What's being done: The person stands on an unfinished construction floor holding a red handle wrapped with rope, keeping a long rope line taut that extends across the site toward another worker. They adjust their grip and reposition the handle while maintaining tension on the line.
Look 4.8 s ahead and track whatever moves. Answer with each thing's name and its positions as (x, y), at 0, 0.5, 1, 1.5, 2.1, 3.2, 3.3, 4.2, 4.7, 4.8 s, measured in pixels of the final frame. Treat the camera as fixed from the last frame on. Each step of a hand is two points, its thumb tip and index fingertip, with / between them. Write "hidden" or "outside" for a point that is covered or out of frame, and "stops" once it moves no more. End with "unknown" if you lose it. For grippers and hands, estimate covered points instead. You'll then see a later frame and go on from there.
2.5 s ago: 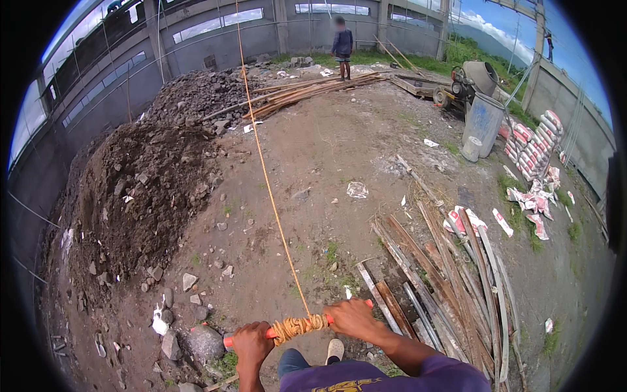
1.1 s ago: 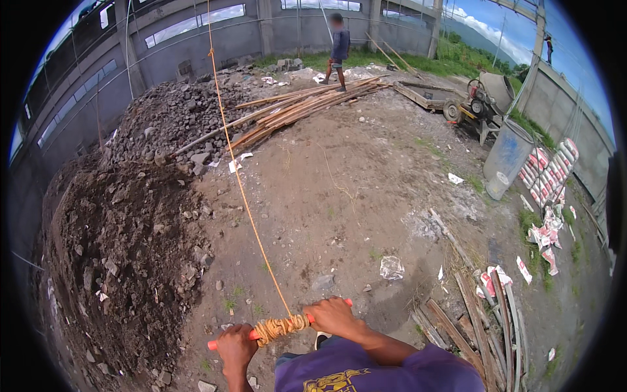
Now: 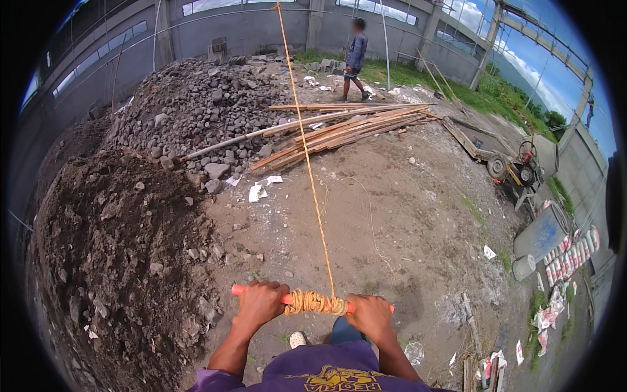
red handle wrapped with orange rope: (313, 302) (314, 239) (323, 187) (304, 145) (288, 136) (312, 119) (312, 121) stops
left hand: (282, 299)/(281, 296) (290, 241)/(288, 240) (305, 193)/(303, 193) (289, 148)/(289, 148) (274, 139)/(273, 140) (300, 119)/(299, 119) (301, 121)/(300, 121) (301, 122)/(300, 123) stops
right hand: (348, 311)/(352, 306) (341, 241)/(343, 239) (342, 186)/(344, 185) (325, 148)/(330, 149) (306, 135)/(311, 136) (328, 122)/(331, 123) stops

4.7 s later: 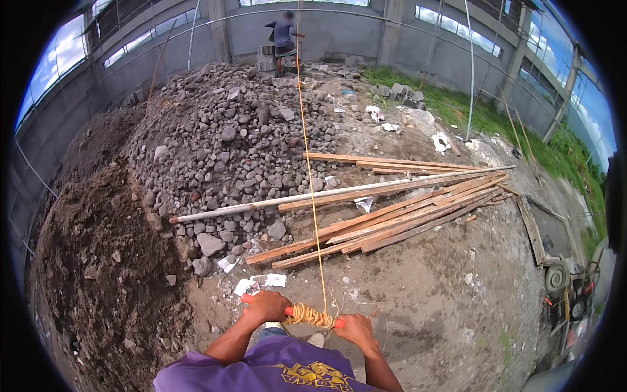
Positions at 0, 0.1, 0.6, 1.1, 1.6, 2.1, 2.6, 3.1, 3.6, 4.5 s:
red handle wrapped with orange rope: (308, 315) (307, 316) (308, 314) (310, 314) (305, 330) outside outside hidden hidden hidden
left hand: (280, 317)/(284, 311) (280, 317)/(283, 311) (280, 316)/(284, 310) (282, 316)/(286, 311) (277, 333)/(281, 328) outside/(250, 390) outside unknown
right hand: (332, 327)/(340, 324) (332, 328)/(339, 325) (335, 325)/(341, 323) (334, 327)/(343, 324) (331, 341)/(338, 339) outside outside unknown

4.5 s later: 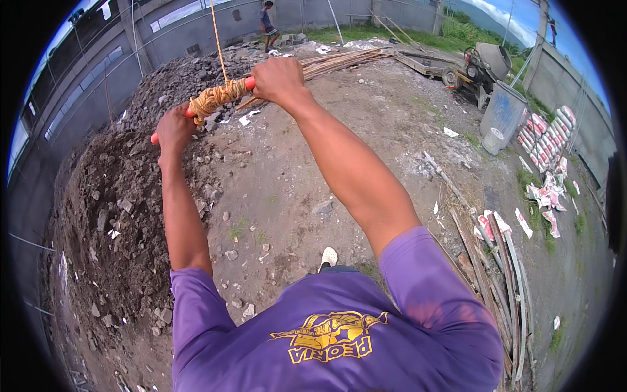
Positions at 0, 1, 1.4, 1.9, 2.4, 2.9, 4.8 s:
red handle wrapped with orange rope: (218, 97) outside outside hidden hidden hidden hidden
left hand: (193, 115)/(190, 113) outside/(191, 391) outside unknown
right hand: (262, 88)/(264, 84) outside/(352, 389) outside unknown

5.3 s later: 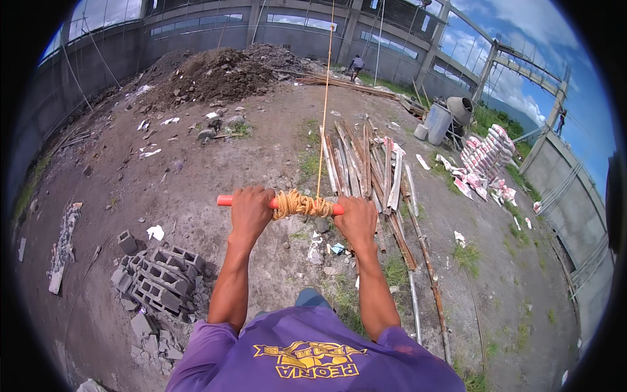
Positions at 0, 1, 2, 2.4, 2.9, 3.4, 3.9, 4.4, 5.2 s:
red handle wrapped with orange rope: (299, 205) outside hidden hidden hidden hidden hidden hidden hidden
left hand: (267, 202)/(268, 202) outside unknown
right hand: (343, 211)/(343, 210) (421, 390)/(425, 391) unknown

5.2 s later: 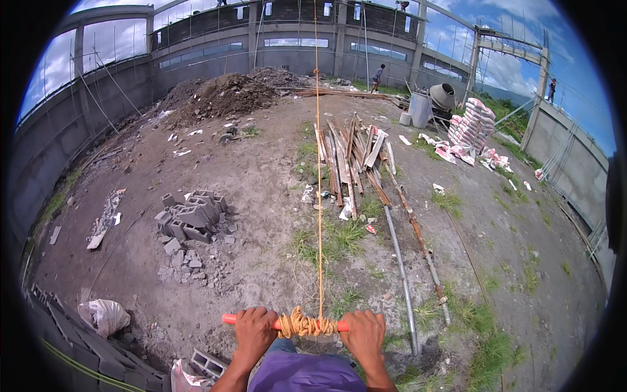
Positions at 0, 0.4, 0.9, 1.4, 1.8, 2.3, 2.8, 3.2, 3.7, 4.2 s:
red handle wrapped with orange rope: (304, 324) (313, 326) (314, 334) (312, 308) (299, 230) (267, 191) (265, 170) (268, 162) (264, 148) (261, 140)
left hand: (270, 324)/(270, 324) (279, 326)/(279, 325) (282, 334)/(282, 334) (281, 306)/(279, 305) (271, 230)/(270, 229) (245, 193)/(246, 191) (248, 171)/(248, 170) (255, 166)/(254, 165) (253, 149)/(252, 150) (251, 140)/(251, 141)
right hand: (345, 327)/(349, 326) (353, 328)/(360, 329) (355, 335)/(360, 335) (354, 310)/(358, 309) (337, 235)/(342, 235) (296, 193)/(299, 190) (286, 173)/(289, 171) (284, 160)/(287, 158) (276, 147)/(279, 147) (271, 139)/(275, 140)

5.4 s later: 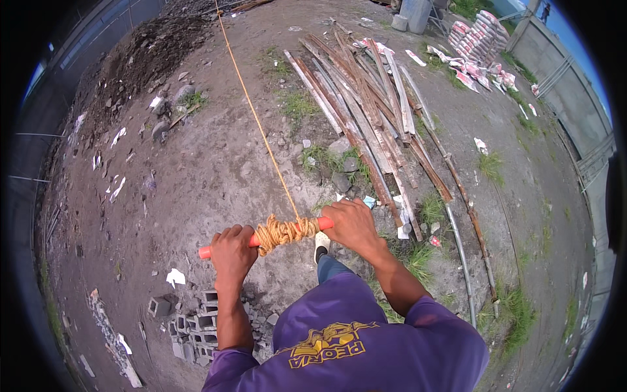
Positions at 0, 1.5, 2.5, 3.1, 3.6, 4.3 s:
red handle wrapped with orange rope: (284, 232) (222, 53) (222, 16) (231, 3) outside outside
left hand: (248, 242)/(246, 239) (209, 59)/(209, 58) (213, 20)/(213, 19) (224, 5)/(223, 5) (228, 1)/(228, 1) outside
right hand: (326, 225)/(330, 221) (240, 49)/(243, 46) (233, 13)/(235, 12) (241, 1)/(243, 1) outside outside

